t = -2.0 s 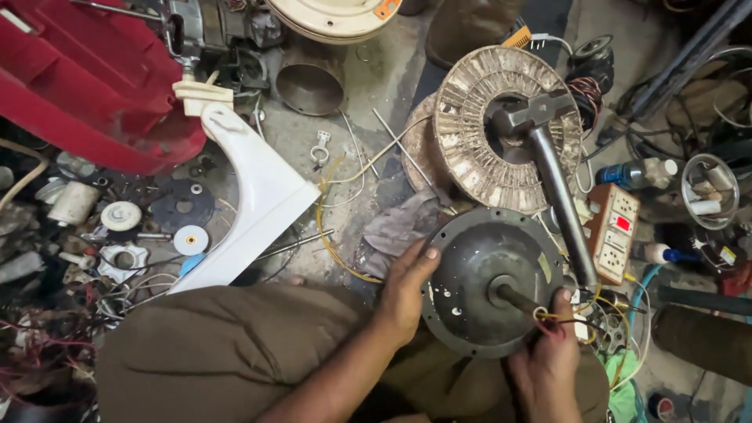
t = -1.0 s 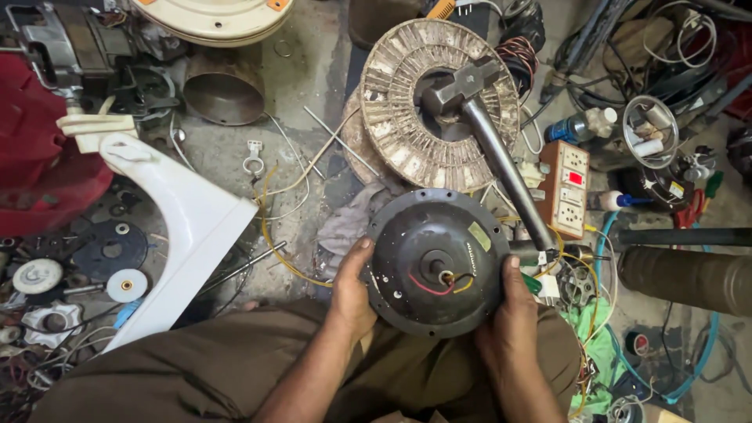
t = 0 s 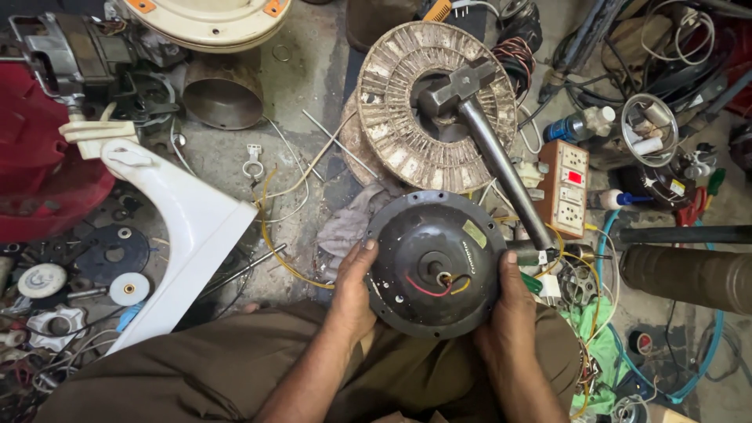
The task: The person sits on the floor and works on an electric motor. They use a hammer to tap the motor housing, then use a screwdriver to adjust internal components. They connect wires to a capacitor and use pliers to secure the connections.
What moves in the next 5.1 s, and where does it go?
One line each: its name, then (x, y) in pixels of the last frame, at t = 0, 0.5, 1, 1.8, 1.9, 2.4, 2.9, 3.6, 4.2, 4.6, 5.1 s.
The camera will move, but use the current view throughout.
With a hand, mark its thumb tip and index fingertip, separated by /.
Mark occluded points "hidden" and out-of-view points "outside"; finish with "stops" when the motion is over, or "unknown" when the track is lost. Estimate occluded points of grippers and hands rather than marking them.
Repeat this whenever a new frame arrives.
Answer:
black round fan motor: (435, 264) (451, 283) (459, 309) (458, 318) (459, 317) (460, 314) (462, 309) (460, 308) (459, 309) (465, 294) (437, 249)
left hand: (369, 243)/(387, 231) (389, 248)/(402, 236) (424, 260)/(439, 257) (425, 272)/(449, 259) (425, 271)/(447, 258) (424, 270)/(443, 257) (424, 258)/(440, 257) (419, 256)/(436, 253) (421, 261)/(437, 254) (417, 246)/(432, 237) (426, 309)/(395, 192)
right hand: (515, 255)/(486, 247) (585, 255)/(588, 232) (446, 261)/(434, 248) (445, 266)/(445, 248) (446, 265)/(443, 246) (449, 267)/(451, 248) (447, 259)/(444, 243) (442, 264)/(432, 245) (439, 264)/(422, 240) (489, 195)/(494, 183) (518, 238)/(473, 218)

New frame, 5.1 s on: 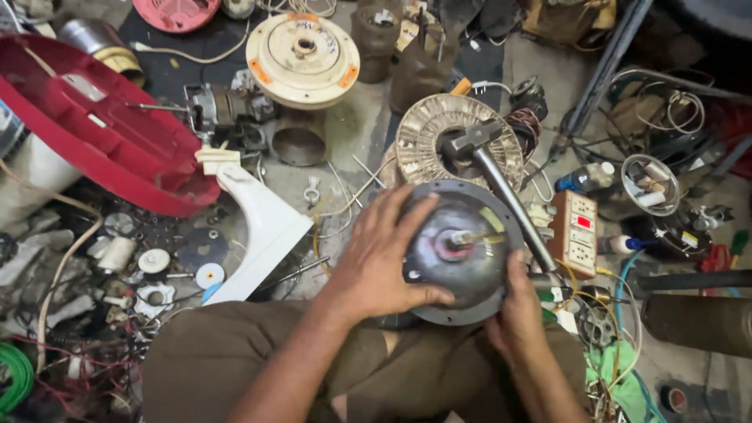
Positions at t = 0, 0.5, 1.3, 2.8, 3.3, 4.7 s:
black round fan motor: (454, 251) (362, 259) (378, 250) (381, 248) (424, 194) (442, 162)
steel hammer: (503, 188) (493, 175) (462, 245) (475, 247) (509, 167) (514, 161)
left hand: (443, 288)/(422, 197) (348, 230)/(365, 212) (402, 253)/(402, 221) (409, 252)/(409, 223) (437, 173)/(394, 142) (412, 169)/(388, 142)
right hand: (521, 250)/(486, 239) (478, 179)/(497, 154) (454, 271)/(465, 250) (462, 267)/(466, 258) (492, 161)/(509, 136) (470, 145)/(486, 138)

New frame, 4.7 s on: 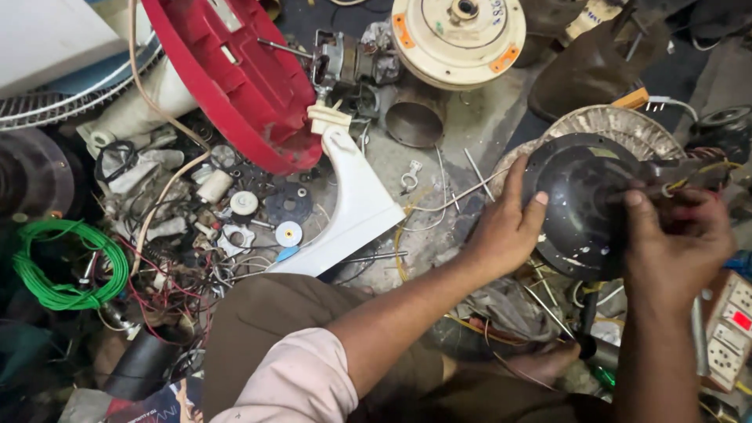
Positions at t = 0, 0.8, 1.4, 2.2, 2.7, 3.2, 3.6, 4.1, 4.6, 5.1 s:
white curved plastic fan stand: (358, 206) (343, 198) (365, 202) stops
left hand: (540, 199)/(518, 155) (381, 239)/(375, 198) (387, 200)/(382, 182) (383, 156)/(393, 153) (402, 197)/(402, 196) (491, 172)/(478, 172) (510, 187)/(500, 186) (515, 187)/(502, 189) stops
right hand: (634, 194)/(663, 192) (416, 194)/(403, 177) (430, 222)/(432, 207) (662, 247)/(668, 239) (641, 268)/(648, 254) (622, 263)/(630, 253) stops

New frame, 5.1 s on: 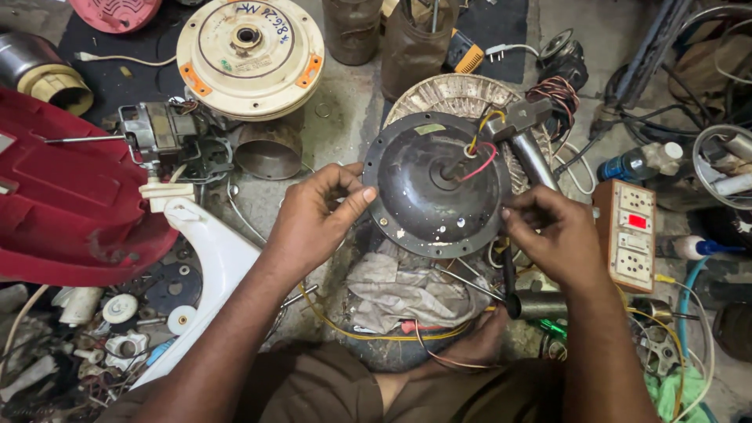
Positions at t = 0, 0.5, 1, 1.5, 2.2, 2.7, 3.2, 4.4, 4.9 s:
left hand: (370, 193)/(359, 197) (376, 192)/(359, 189) (414, 263)/(419, 241) (407, 221)/(351, 180) (370, 186)/(355, 152) (373, 184)/(357, 149) (373, 187)/(355, 154) (373, 185)/(356, 150) (371, 189)/(355, 156)
right hand: (505, 217)/(509, 208) (501, 210)/(517, 215) (437, 268)/(435, 243) (544, 196)/(552, 189) (516, 209)/(515, 198) (506, 213)/(509, 198) (504, 214)/(511, 207) stops

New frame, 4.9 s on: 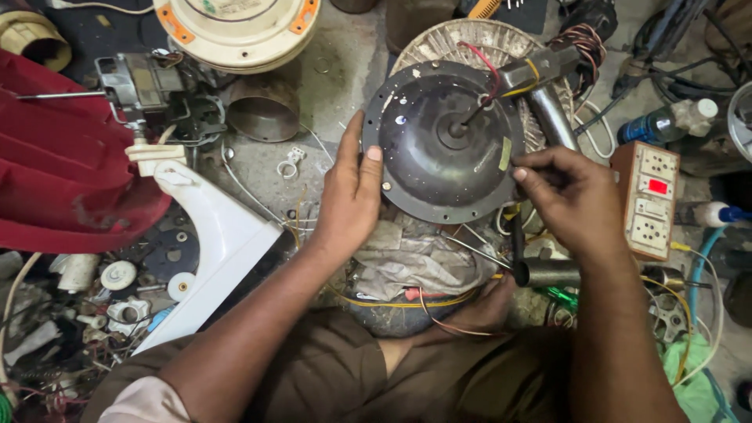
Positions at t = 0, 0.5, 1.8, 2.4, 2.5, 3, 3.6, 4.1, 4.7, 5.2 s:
black round fan motor: (444, 142) (440, 140) (440, 158) (440, 158) (440, 158) (440, 158) (442, 145) (439, 142) (453, 156) (447, 151)
long green-handled screwdriver: (557, 294) hidden outside outside outside outside (712, 101) (730, 102) outside outside
grey cloth rag: (419, 261) (419, 261) (403, 263) (429, 281) stops
left hand: (374, 149)/(356, 113) (370, 154)/(358, 126) (532, 298)/(552, 279) (547, 175)/(538, 172) (528, 165)/(525, 169) (538, 191)/(547, 179) (513, 154)/(532, 142) (498, 157)/(529, 146) (462, 156)/(438, 106) (479, 144)/(451, 65)
right hand: (517, 176)/(520, 167) (505, 230)/(501, 237) (589, 346)/(583, 315) outside outside outside outside outside outside outside

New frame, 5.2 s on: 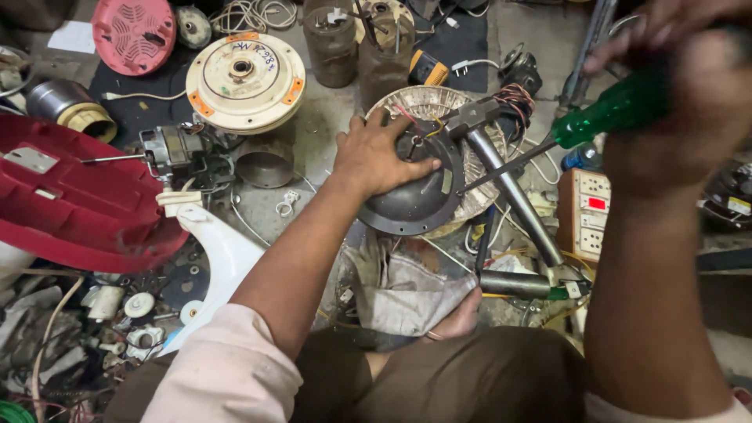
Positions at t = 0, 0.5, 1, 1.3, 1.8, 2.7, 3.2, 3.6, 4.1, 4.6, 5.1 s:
long green-handled screwdriver: (552, 141) (558, 130) (604, 119) (718, 133) (594, 123) (562, 131) (582, 130) (578, 131) (670, 118) (576, 140) (568, 137)
left hand: (434, 174)/(409, 119) (436, 170)/(411, 119) (435, 163)/(389, 118) (432, 157)/(379, 111) (436, 167)/(410, 114) (437, 165)/(413, 114) (435, 167)/(413, 115) (436, 167)/(415, 116) (431, 154)/(377, 109) (430, 160)/(393, 110) (431, 159)/(392, 110)
right hand: (660, 63)/(644, 49) (697, 46)/(648, 74) (736, 32)/(688, 60) outside (737, 55)/(678, 86) (719, 11)/(646, 67) outside/(679, 47) (706, 39)/(660, 67) outside outside/(698, 73) (744, 62)/(678, 81)

